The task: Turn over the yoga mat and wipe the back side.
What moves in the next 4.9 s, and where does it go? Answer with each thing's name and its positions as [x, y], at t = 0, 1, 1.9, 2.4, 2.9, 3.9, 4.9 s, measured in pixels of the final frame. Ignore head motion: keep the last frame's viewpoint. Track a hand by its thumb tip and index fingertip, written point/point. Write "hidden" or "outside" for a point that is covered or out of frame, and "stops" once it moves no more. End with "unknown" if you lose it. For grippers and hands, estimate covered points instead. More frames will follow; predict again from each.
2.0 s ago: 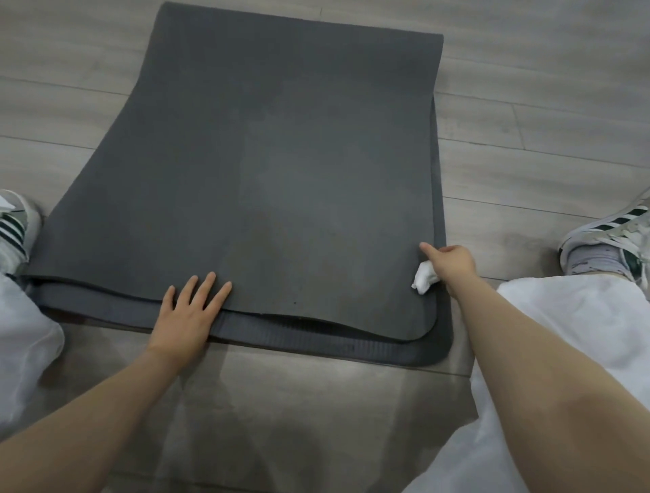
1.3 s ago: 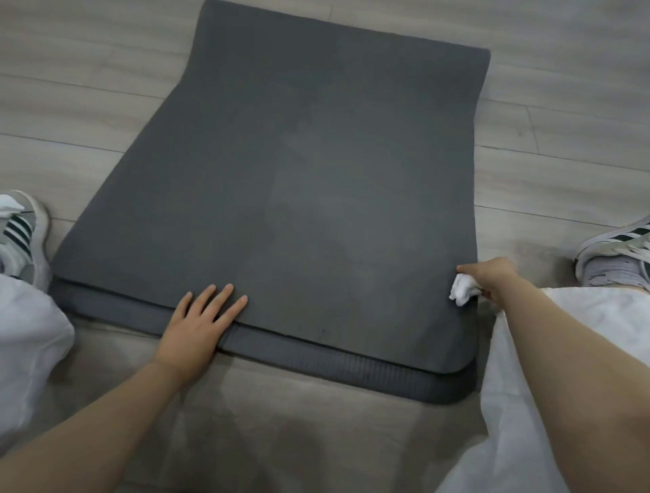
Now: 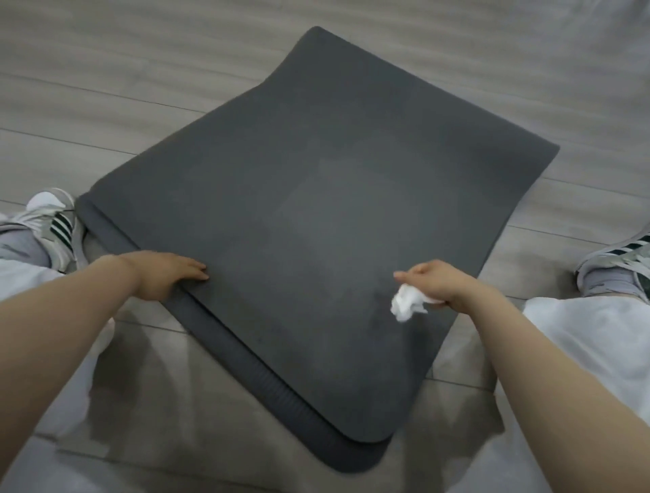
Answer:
dark gray folded yoga mat: [327, 208] [318, 193] stops
crumpled white wipe: [408, 302] [309, 178] [237, 318] [310, 201] [335, 191] [305, 299] [339, 270]
left hand: [164, 284]/[206, 275] [191, 239]/[193, 222] [184, 239]/[193, 224] [183, 242]/[193, 225] [182, 242]/[193, 225] [181, 244]/[191, 225] [233, 259]/[210, 238]
right hand: [395, 276]/[404, 297] [313, 180]/[313, 180] [264, 326]/[256, 324] [319, 207]/[319, 203] [346, 196]/[350, 191] [313, 301]/[321, 295] [347, 270]/[355, 263]

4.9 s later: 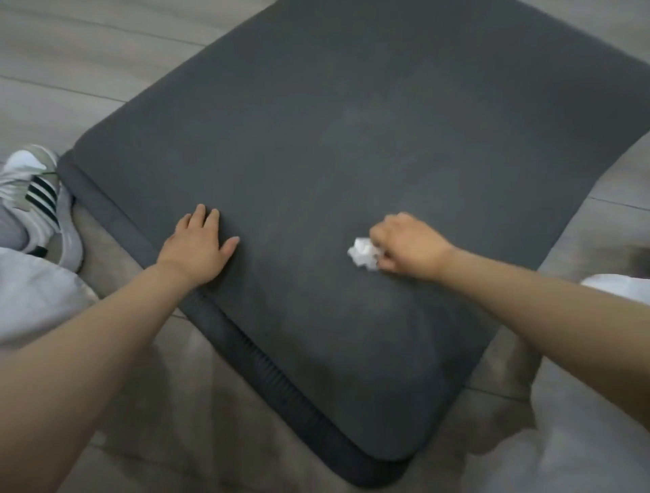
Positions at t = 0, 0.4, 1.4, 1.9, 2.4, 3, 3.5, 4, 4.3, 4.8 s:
crumpled white wipe: [364, 253] [367, 300] [446, 257] [407, 470] [501, 255] [528, 245] [521, 276] [444, 393] [389, 452] [386, 198]
left hand: [236, 235]/[211, 209] [280, 297]/[246, 226] [283, 299]/[246, 226] [287, 299]/[268, 237] [327, 343]/[313, 256] [327, 342]/[312, 255] [328, 342]/[313, 256] [324, 342]/[306, 267] [297, 323]/[298, 268] [247, 216]/[230, 178]
right hand: [373, 255]/[383, 245] [378, 310]/[384, 304] [452, 263]/[464, 253] [432, 480]/[420, 458] [502, 265]/[513, 276] [537, 253]/[551, 241] [535, 297]/[536, 293] [455, 411]/[459, 421] [399, 467]/[412, 471] [391, 197]/[398, 206]

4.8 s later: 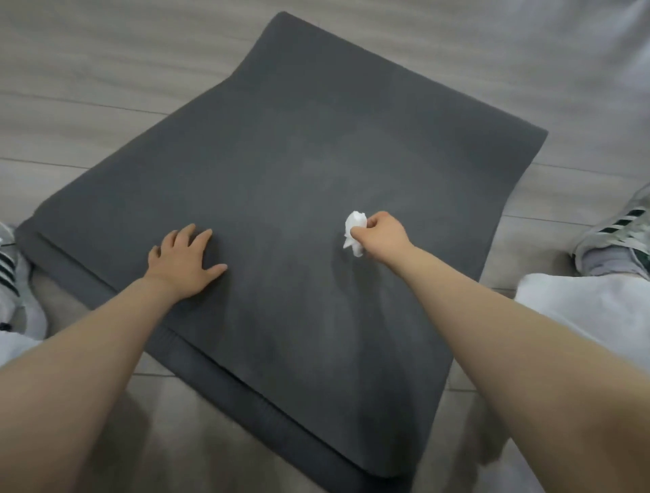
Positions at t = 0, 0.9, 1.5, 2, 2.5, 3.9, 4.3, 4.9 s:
crumpled white wipe: [354, 232] [460, 234] [352, 199] [252, 198] [424, 252] [413, 293] [299, 279] [237, 274]
left hand: [227, 262]/[206, 229] [229, 240]/[216, 216] [232, 263]/[220, 241] [230, 271]/[221, 245] [232, 272]/[221, 246] [223, 277]/[220, 244] [208, 288]/[208, 261] [218, 343]/[214, 308]
right hand: [358, 230]/[365, 237] [460, 242]/[470, 245] [356, 209]/[364, 209] [259, 214]/[256, 200] [417, 262]/[430, 254] [406, 306]/[413, 304] [297, 292]/[303, 271] [244, 288]/[243, 277]

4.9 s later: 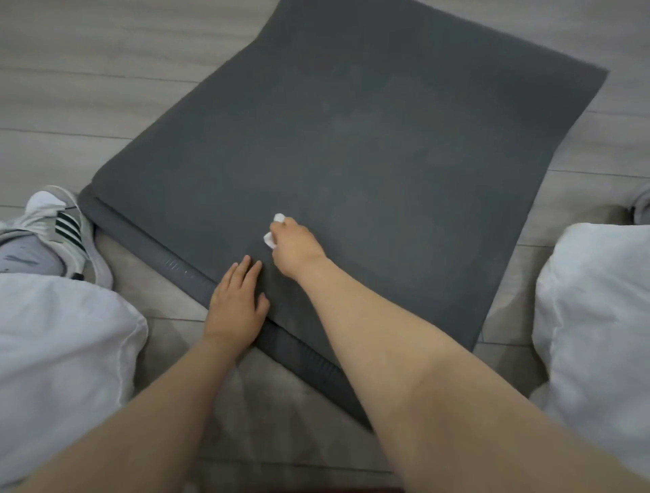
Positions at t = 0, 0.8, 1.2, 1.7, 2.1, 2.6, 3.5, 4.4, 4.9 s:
dark gray folded yoga mat: [343, 175] [343, 175] [343, 175] [343, 175] [343, 175] [343, 175] [343, 175] [353, 191] [354, 190]
crumpled white wipe: [273, 233] [330, 276] [317, 284] [442, 362] [354, 322] [405, 384] [399, 413] [404, 342] [405, 346]
left hand: [259, 295]/[254, 265] [263, 296]/[254, 264] [258, 294]/[253, 261] [257, 300]/[254, 266] [256, 299]/[253, 265] [257, 297]/[252, 264] [252, 295]/[253, 265] [276, 322]/[230, 315] [319, 324]/[264, 289]
right hand: [280, 245]/[278, 236] [335, 296]/[334, 284] [320, 300]/[321, 299] [454, 383]/[449, 373] [348, 310]/[359, 311] [412, 376]/[399, 375] [393, 407]/[394, 408] [362, 419]/[371, 343] [356, 412]/[370, 342]

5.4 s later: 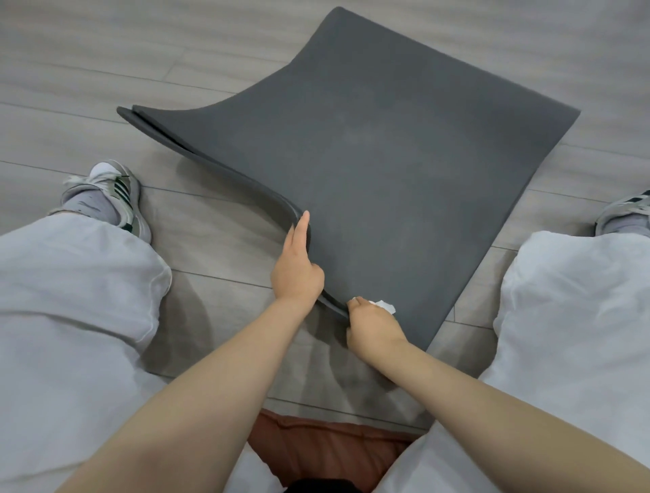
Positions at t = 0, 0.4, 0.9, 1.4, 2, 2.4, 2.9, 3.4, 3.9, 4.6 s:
dark gray folded yoga mat: [371, 178] [359, 184] [326, 185] [311, 184] [312, 190] [311, 188] [298, 198] [299, 183] stops
crumpled white wipe: [384, 307] [344, 281] [298, 250] [417, 232] [516, 244] [507, 266] [500, 313] [439, 195] [384, 186] [462, 185]
left hand: [303, 270]/[305, 211] [201, 200]/[208, 149] [150, 210]/[154, 175] [322, 277]/[314, 243] [332, 317]/[357, 273] [312, 304]/[351, 279] [271, 324]/[320, 296] [312, 251]/[319, 229] [304, 223]/[299, 205] [301, 225]/[297, 209]
right hand: [360, 326]/[354, 319] [209, 286]/[225, 285] [292, 258]/[298, 242] [413, 232]/[419, 233] [500, 226]/[544, 210] [499, 254]/[521, 237] [478, 279]/[534, 249] [455, 164]/[456, 175] [393, 185]/[394, 175] [469, 184]/[476, 182]

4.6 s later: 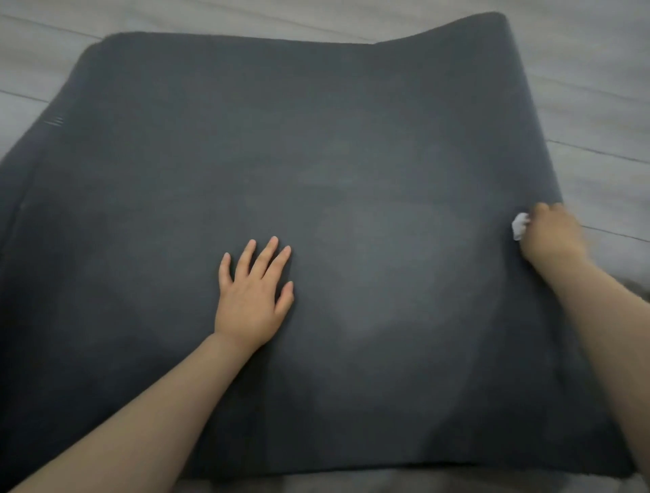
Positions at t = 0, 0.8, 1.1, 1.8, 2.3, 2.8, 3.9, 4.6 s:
crumpled white wipe: [520, 226] [530, 232] [288, 259] [285, 277] [368, 256] [531, 277] [413, 299] [522, 324]
left hand: [287, 282]/[283, 252] [280, 281]/[280, 253] [270, 279]/[267, 244] [268, 278]/[265, 243] [267, 277]/[272, 246] [289, 301]/[278, 250] [292, 362]/[285, 271] [295, 360]/[286, 271]
right hand: [532, 228]/[542, 225] [543, 229]/[551, 233] [297, 261]/[295, 255] [300, 273]/[296, 266] [383, 260]/[382, 267] [550, 275]/[554, 285] [422, 298]/[432, 305] [542, 324]/[546, 326]

